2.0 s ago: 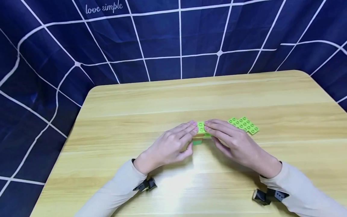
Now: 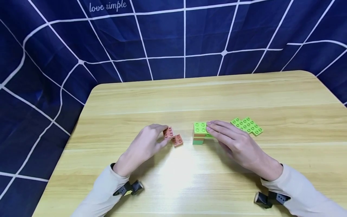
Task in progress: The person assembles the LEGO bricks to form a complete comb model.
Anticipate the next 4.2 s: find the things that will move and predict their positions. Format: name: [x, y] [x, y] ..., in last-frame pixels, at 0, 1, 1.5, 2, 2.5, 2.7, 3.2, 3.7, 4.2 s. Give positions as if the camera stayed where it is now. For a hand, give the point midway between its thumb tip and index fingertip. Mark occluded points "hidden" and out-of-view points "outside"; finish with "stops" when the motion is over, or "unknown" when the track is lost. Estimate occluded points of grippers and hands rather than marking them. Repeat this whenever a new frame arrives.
orange 2x2 brick: [168, 133] [192, 124] [198, 126] stops
left hand: [174, 135] [198, 126] [204, 128] [206, 130] [204, 131] [204, 132] [202, 131] [202, 134] [202, 135]

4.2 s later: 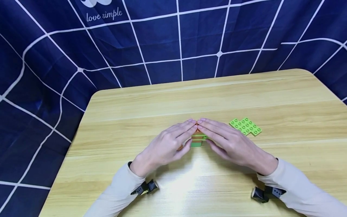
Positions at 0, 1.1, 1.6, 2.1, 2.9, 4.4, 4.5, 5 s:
lime green 2x4 plate: [239, 126] [239, 126] [239, 126] [239, 126] [237, 126] [233, 128] [233, 126] [227, 119]
right hand: [209, 135] [210, 136] [209, 135] [208, 137] [243, 127] [242, 129] [243, 127] [236, 119]

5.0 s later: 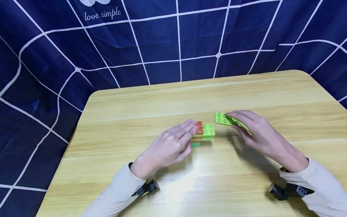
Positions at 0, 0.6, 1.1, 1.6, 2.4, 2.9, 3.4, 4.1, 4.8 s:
lime green 2x4 plate: [226, 120] [219, 120] [215, 121] [206, 124] [203, 124] stops
left hand: [199, 137] [199, 135] [199, 134] [195, 128] [199, 133] [199, 134] [200, 134] [203, 138] unknown
right hand: [235, 120] [229, 121] [224, 123] [217, 125] [215, 126] [214, 126] [215, 130] [213, 134] [213, 134]

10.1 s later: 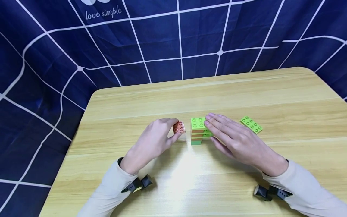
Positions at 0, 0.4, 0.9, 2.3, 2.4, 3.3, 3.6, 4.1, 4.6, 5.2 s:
orange 2x2 brick: [179, 127] [186, 119] [195, 118] [197, 122] stops
left hand: [184, 130] [193, 120] [201, 120] [204, 128] [204, 127] [199, 131] [198, 131] [198, 134] [200, 136] [203, 139]
right hand: [214, 131] [215, 130] [215, 130] [213, 135] [213, 135] [208, 133] stops

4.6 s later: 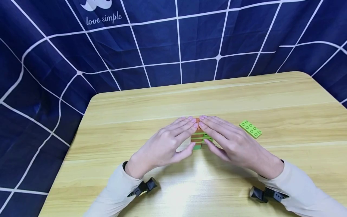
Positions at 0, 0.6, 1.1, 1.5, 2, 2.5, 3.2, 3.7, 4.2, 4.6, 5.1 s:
lime green 2x4 plate: [251, 129] [251, 129] [251, 129] [251, 129] [251, 129] [255, 124] [253, 126] [251, 123] [245, 116] [242, 109] [237, 113]
right hand: [208, 134] [208, 134] [208, 135] [222, 127] [247, 122] [256, 126] [260, 130] [259, 126] [252, 119] [247, 115] [243, 116]

